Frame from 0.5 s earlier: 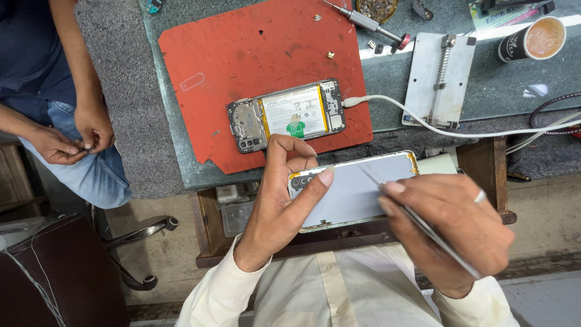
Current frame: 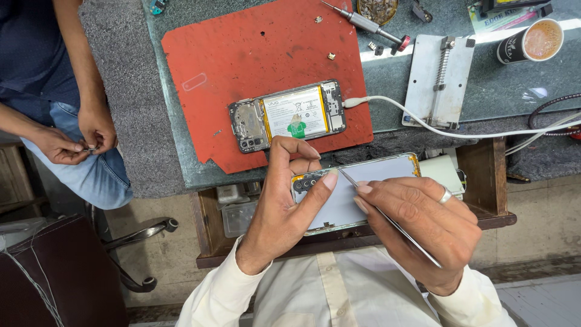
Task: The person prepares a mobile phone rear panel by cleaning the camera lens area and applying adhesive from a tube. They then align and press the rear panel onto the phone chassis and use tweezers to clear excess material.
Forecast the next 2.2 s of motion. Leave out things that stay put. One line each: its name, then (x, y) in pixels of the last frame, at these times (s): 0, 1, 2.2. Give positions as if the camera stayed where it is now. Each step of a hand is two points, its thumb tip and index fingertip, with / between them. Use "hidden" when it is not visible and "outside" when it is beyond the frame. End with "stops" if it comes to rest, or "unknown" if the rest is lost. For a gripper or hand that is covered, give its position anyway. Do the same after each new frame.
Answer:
pale blue phone rear panel: (356, 193) (356, 192) (363, 182)
metal tweezers: (391, 220) (386, 221) (451, 186)
left hand: (333, 179)/(313, 153) (331, 181)/(315, 160) (326, 183)/(311, 167)
right hand: (365, 198)/(369, 183) (365, 200)/(365, 187) (411, 181)/(417, 165)

